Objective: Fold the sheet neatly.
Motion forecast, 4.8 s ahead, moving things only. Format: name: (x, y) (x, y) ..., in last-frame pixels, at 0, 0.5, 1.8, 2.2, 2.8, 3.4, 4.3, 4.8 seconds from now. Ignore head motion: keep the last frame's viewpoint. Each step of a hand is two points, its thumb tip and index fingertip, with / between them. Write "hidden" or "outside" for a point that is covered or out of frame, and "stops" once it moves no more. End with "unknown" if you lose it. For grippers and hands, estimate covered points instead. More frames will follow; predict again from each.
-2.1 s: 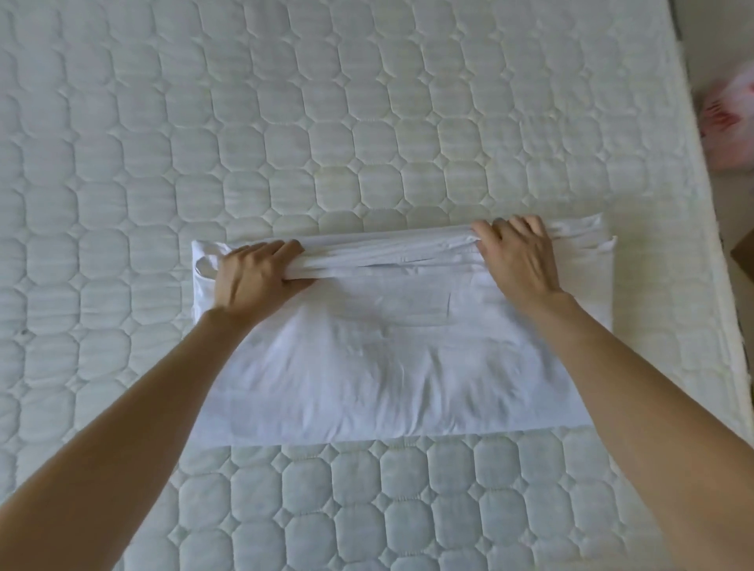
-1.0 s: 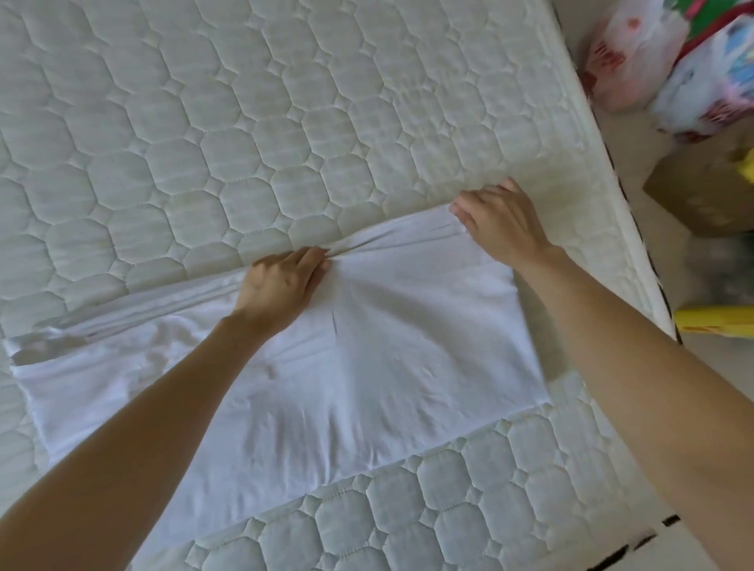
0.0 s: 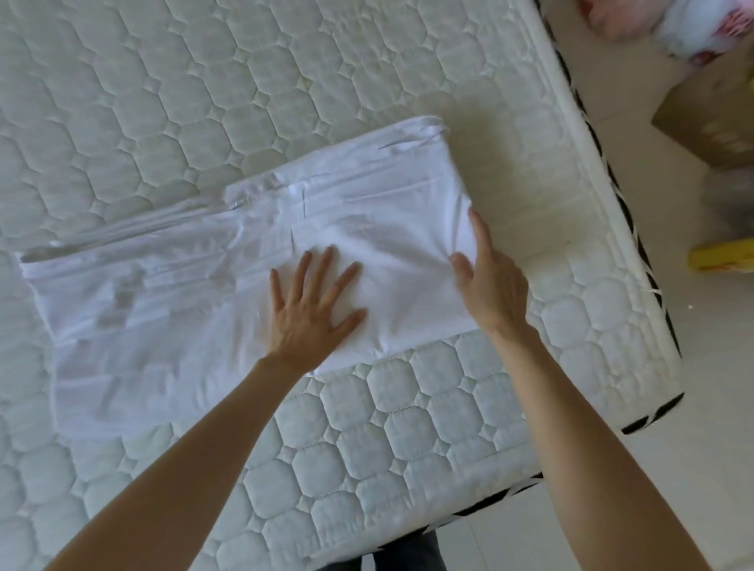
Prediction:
white sheet: (271, 277) (283, 303) (124, 319) (157, 314) (120, 313) (73, 254) (129, 254) (222, 315)
left hand: (362, 310)/(352, 263) (304, 282)/(301, 256) (101, 361)/(73, 321) (156, 349)/(137, 305) (132, 427)/(115, 376) outside (125, 241)/(115, 181) (239, 331)/(231, 255)
right hand: (462, 251)/(480, 208) (447, 280)/(474, 207) (194, 345)/(197, 299) (197, 344)/(203, 300) (230, 386)/(200, 327) (165, 249)/(209, 218) (187, 229)/(218, 203) (268, 322)/(316, 279)

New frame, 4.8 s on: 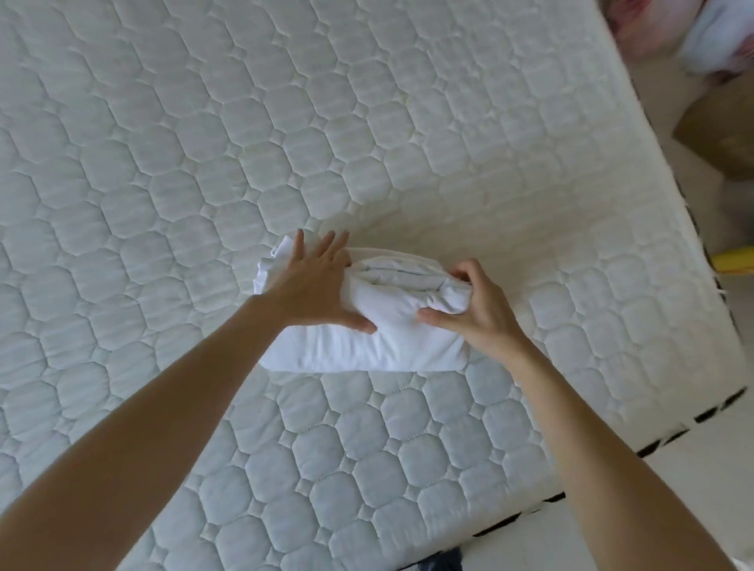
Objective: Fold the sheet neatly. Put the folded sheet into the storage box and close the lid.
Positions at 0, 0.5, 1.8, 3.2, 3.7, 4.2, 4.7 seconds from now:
white sheet: (365, 312) (601, 398) outside outside outside outside outside
left hand: (375, 327)/(349, 256) (589, 419)/(561, 368) outside outside outside outside outside
right hand: (414, 318)/(445, 279) (640, 458)/(670, 352) outside outside outside outside outside

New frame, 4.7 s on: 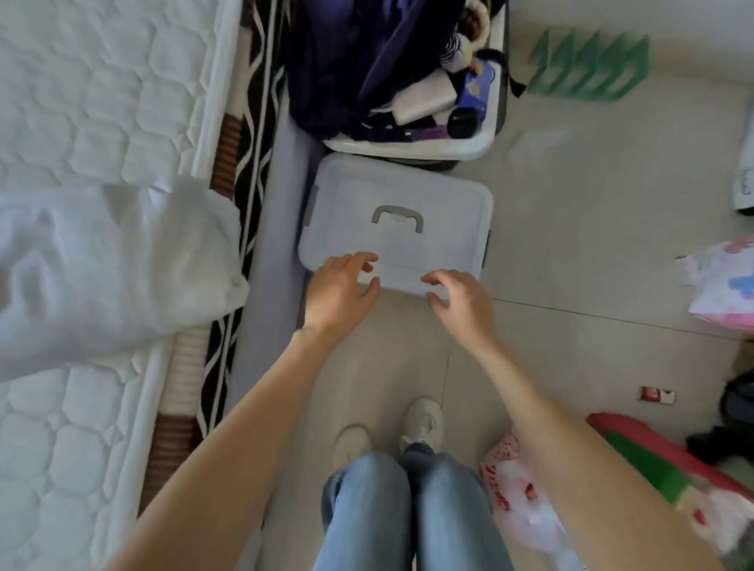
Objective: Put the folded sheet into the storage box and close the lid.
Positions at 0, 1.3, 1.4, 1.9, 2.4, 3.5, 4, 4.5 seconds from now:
white sheet: (112, 271) (112, 271) (112, 271) (112, 271) (112, 271) (112, 271) (61, 291) (303, 252)
white box lid with grey handle: (396, 224) (414, 247) (420, 248) (453, 260) (454, 198) (427, 210) stops
blue plastic storage box: hidden hidden hidden hidden (439, 264) (417, 276) stops
left hand: (376, 276)/(376, 257) (371, 276)/(357, 249) (372, 276)/(363, 250) (358, 256)/(357, 245) (386, 296)/(372, 270) (201, 297)/(211, 284) (236, 318)/(146, 214) (340, 292)/(378, 236)
right hand: (430, 295)/(426, 283) (423, 317)/(425, 285) (407, 315)/(403, 283) (434, 321)/(440, 306) (440, 198)/(439, 189) (217, 237)/(230, 197) (170, 239)/(193, 194) (402, 224)/(429, 162)

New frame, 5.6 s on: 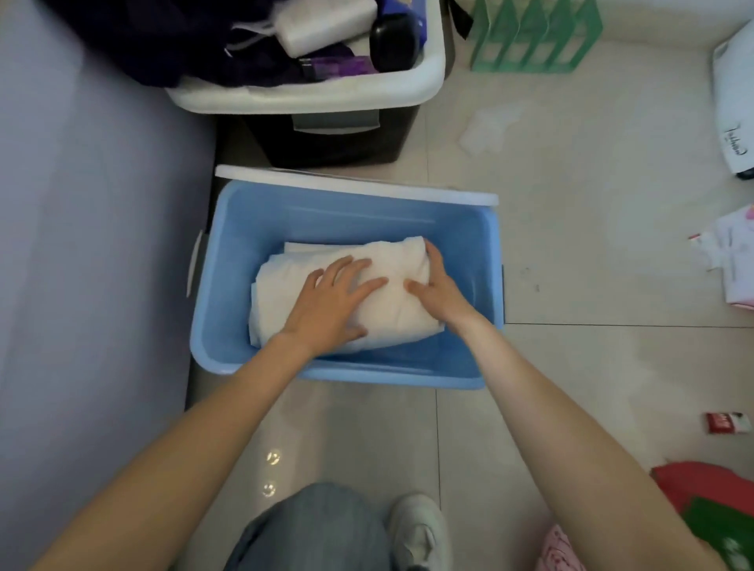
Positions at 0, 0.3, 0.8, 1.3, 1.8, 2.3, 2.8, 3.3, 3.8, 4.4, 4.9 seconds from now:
white box lid with grey handle: (356, 186) (356, 186) (356, 186) (372, 166) (343, 253) (349, 273) (371, 271) (373, 269) (367, 272) (373, 272) (390, 272)
left hand: (362, 333)/(383, 276) (349, 345)/(374, 269) (331, 299)/(359, 264) (324, 182)/(335, 140) (300, 326)/(308, 296) (312, 371)/(339, 329) (413, 314)/(404, 253) (421, 322)/(408, 255) (422, 323)/(409, 255) (289, 270)/(281, 236) (256, 259)/(248, 245)
right hand: (408, 280)/(422, 238) (403, 304)/(380, 255) (394, 270)/(385, 245) (398, 160)/(407, 163) (362, 346)/(380, 315) (360, 379)/(370, 335) (422, 306)/(434, 266) (498, 282)/(500, 284) (507, 290)/(525, 274) (330, 303)/(336, 250) (305, 312)/(315, 247)

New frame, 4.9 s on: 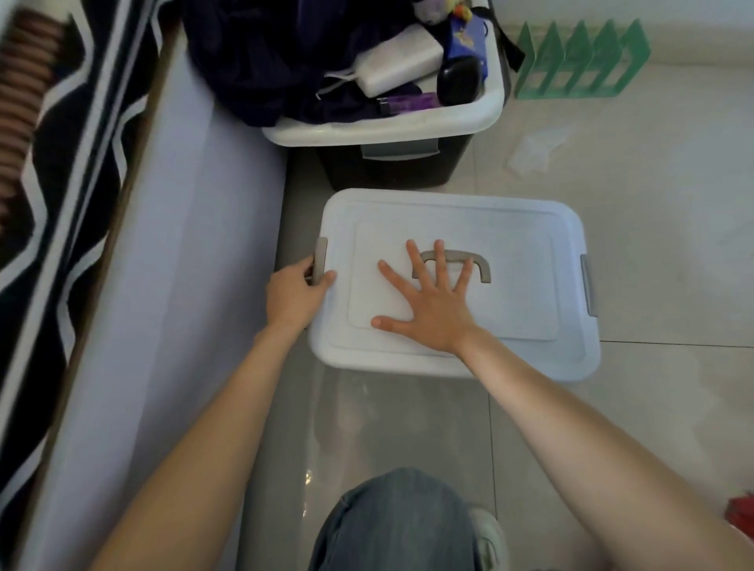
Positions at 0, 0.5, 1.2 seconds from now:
white box lid with grey handle: (454, 283) (452, 280) (414, 251)
left hand: (331, 270)/(322, 258) (438, 308)/(418, 250) (397, 272)/(373, 225)
right hand: (375, 318)/(383, 260) (474, 292)/(501, 253) (435, 264)/(453, 223)

